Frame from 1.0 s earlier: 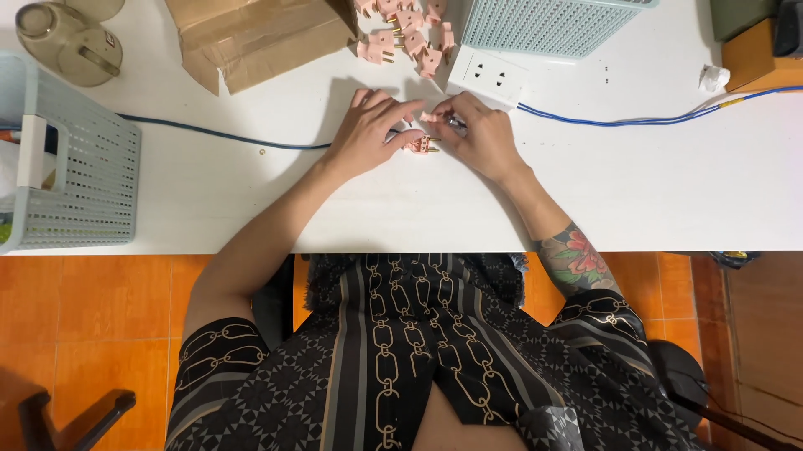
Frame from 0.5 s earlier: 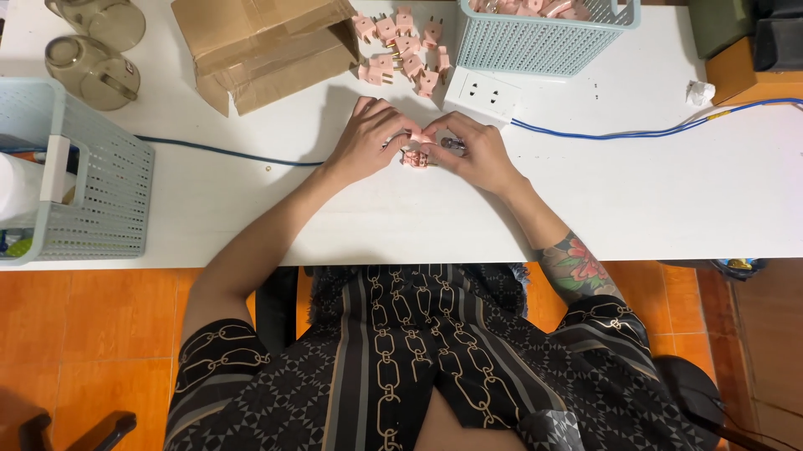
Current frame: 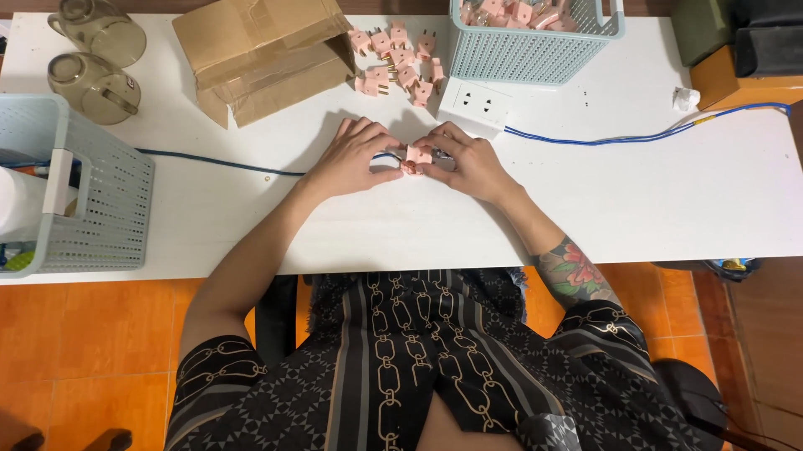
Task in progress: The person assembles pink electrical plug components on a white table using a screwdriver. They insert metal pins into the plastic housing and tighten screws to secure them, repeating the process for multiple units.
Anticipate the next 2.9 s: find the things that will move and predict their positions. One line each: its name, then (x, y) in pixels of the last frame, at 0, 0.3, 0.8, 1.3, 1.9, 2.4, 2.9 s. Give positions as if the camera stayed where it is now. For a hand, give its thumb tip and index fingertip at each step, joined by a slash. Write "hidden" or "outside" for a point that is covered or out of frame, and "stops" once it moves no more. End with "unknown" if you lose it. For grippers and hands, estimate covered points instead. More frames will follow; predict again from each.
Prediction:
pink plug base with metal pins: (410, 167) (410, 165) (409, 163) (409, 156) (405, 156) (404, 155) (404, 147)
left hand: (400, 176)/(396, 147) (399, 176)/(397, 158) (401, 169)/(399, 153) (402, 162)/(408, 140) (396, 151)/(412, 136) (397, 152)/(411, 132) (397, 145)/(410, 122)

